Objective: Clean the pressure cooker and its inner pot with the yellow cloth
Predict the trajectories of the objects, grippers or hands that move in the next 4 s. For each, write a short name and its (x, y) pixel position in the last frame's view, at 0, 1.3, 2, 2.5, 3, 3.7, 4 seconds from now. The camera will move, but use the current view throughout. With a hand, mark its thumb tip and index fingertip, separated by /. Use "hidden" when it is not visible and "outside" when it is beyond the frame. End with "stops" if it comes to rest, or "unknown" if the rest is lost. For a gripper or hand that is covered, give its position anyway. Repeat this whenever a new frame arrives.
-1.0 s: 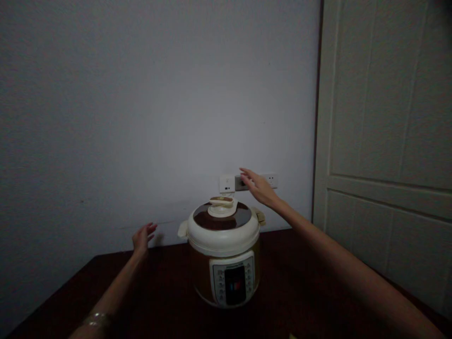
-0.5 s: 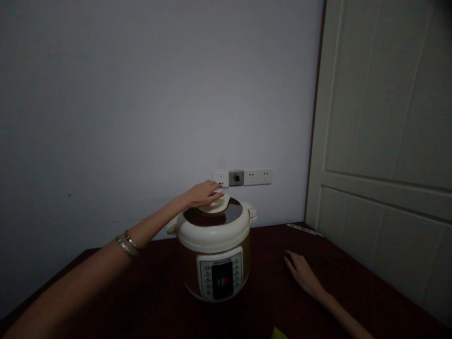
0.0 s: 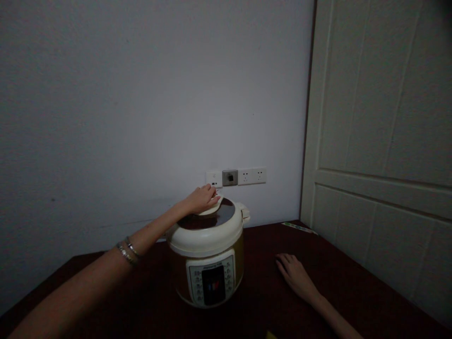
yellow cloth with dark backing: (270, 336) (270, 336) (270, 336) outside outside (247, 336) (247, 336)
left hand: (219, 198)/(215, 197) (218, 194)/(211, 191) (219, 194)/(211, 190) (197, 196)/(196, 188) (135, 239)/(133, 234) (172, 206)/(172, 228) (179, 212)/(172, 231)
right hand: (277, 262)/(275, 258) (278, 263)/(276, 259) (280, 293)/(272, 283) outside unknown

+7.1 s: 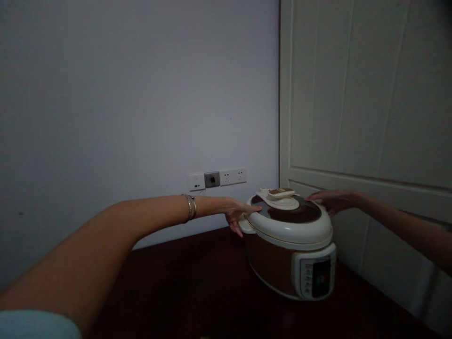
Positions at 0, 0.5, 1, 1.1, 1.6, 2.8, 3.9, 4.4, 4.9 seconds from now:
yellow cloth with dark backing: outside outside outside outside outside outside outside outside (203, 329)
left hand: (261, 209)/(253, 231) (219, 212)/(209, 215) (153, 261)/(144, 258) (150, 269)/(137, 265) (149, 282)/(143, 277) (173, 294)/(176, 278) (190, 321)/(194, 333) (186, 293)/(191, 303) (178, 287)/(181, 302)

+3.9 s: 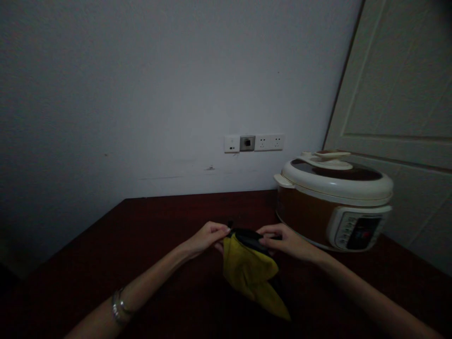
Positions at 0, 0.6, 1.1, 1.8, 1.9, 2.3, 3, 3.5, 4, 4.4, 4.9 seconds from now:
yellow cloth with dark backing: (251, 267) (240, 248) (244, 234) (228, 252) (235, 243) (231, 269) (241, 257) (242, 255) (242, 251) (243, 247) (243, 264)
left hand: (231, 231)/(231, 241) (229, 212)/(231, 222) (224, 206)/(225, 218) (218, 199)/(225, 208) (220, 205)/(230, 210) (234, 234)/(238, 233) (232, 251)/(225, 246) (257, 310)/(238, 267) (245, 279)/(236, 259) (227, 273)/(229, 250) (238, 317)/(243, 300)
right hand: (258, 242)/(251, 240) (252, 242)/(245, 226) (264, 215)/(260, 212) (243, 223)/(250, 219) (245, 210)/(246, 204) (246, 221)/(242, 221) (253, 237)/(246, 223) (248, 235)/(246, 233) (248, 236)/(245, 232) (251, 234)/(249, 232) (250, 236)/(242, 232)

